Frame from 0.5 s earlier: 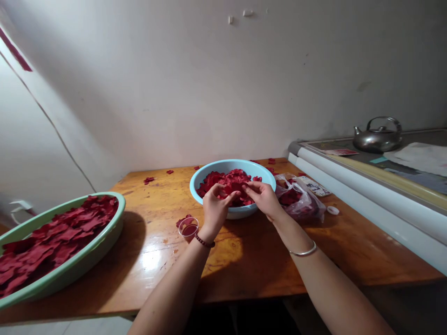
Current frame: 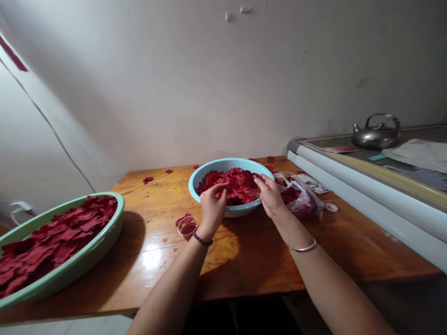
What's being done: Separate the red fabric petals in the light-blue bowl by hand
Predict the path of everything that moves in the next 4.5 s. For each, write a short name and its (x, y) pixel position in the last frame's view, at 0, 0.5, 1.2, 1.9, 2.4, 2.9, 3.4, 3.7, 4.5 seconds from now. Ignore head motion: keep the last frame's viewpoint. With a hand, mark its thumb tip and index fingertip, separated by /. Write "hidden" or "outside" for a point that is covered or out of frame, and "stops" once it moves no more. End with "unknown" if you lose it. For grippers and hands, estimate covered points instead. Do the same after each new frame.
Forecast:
stack of red fabric petals: (254, 179) (241, 182) (246, 181) (237, 186) (250, 182) (239, 188) (245, 184) (247, 186) (260, 174)
left hand: (226, 187)/(230, 185) (224, 183)/(224, 179) (227, 183)/(227, 180) (228, 189)/(232, 182) (228, 186)/(217, 175) (236, 188)/(232, 189) (228, 185)/(227, 184) (229, 186)/(227, 176) (210, 179)/(211, 177)
right hand: (250, 177)/(254, 179) (240, 183)/(243, 181) (242, 181)/(244, 180) (235, 188)/(234, 186) (245, 182)/(245, 182) (235, 191)/(237, 188) (241, 184)/(242, 180) (239, 186)/(242, 170) (262, 171)/(263, 180)

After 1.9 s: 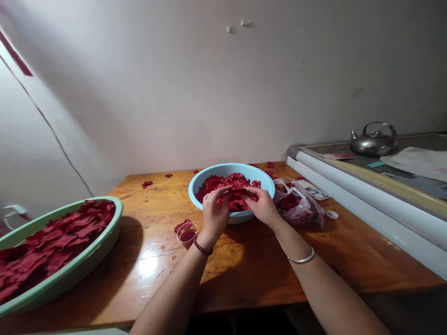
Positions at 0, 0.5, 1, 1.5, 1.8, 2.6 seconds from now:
stack of red fabric petals: (237, 192) (251, 188) (239, 194) (245, 190) (248, 192) (260, 180)
left hand: (227, 195)/(232, 188) (227, 192)/(217, 180) (236, 194)/(232, 195) (228, 190)/(227, 189) (229, 192)/(227, 182) (210, 185)/(211, 182)
right hand: (235, 194)/(234, 192) (245, 188)/(245, 188) (235, 198)/(237, 193) (241, 190)/(242, 185) (239, 192)/(242, 176) (262, 177)/(263, 186)

